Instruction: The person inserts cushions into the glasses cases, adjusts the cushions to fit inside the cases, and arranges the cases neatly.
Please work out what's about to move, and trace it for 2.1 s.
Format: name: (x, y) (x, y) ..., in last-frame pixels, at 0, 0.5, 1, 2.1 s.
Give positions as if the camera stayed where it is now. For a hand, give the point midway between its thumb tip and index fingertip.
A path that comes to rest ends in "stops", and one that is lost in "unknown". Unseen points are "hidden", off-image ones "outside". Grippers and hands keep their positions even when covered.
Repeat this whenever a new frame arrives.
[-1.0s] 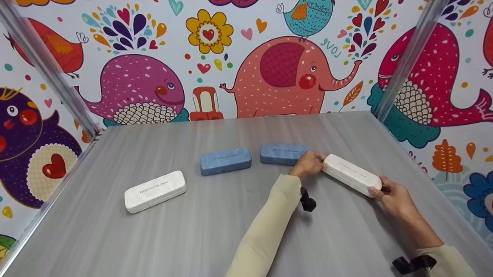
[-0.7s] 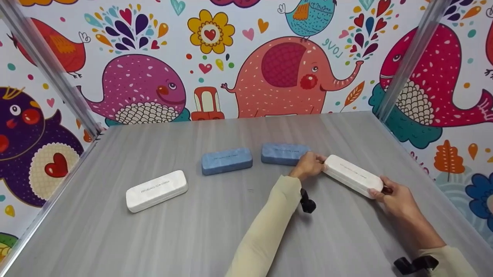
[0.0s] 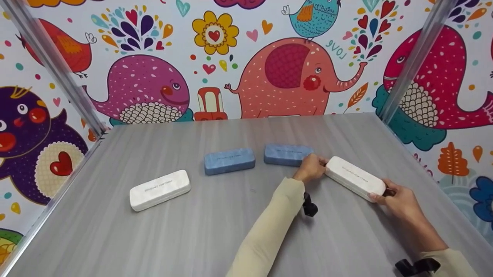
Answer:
left hand: (328, 170) (329, 171) (331, 166) (305, 162)
right hand: (376, 188) (378, 188) (377, 183) (351, 168)

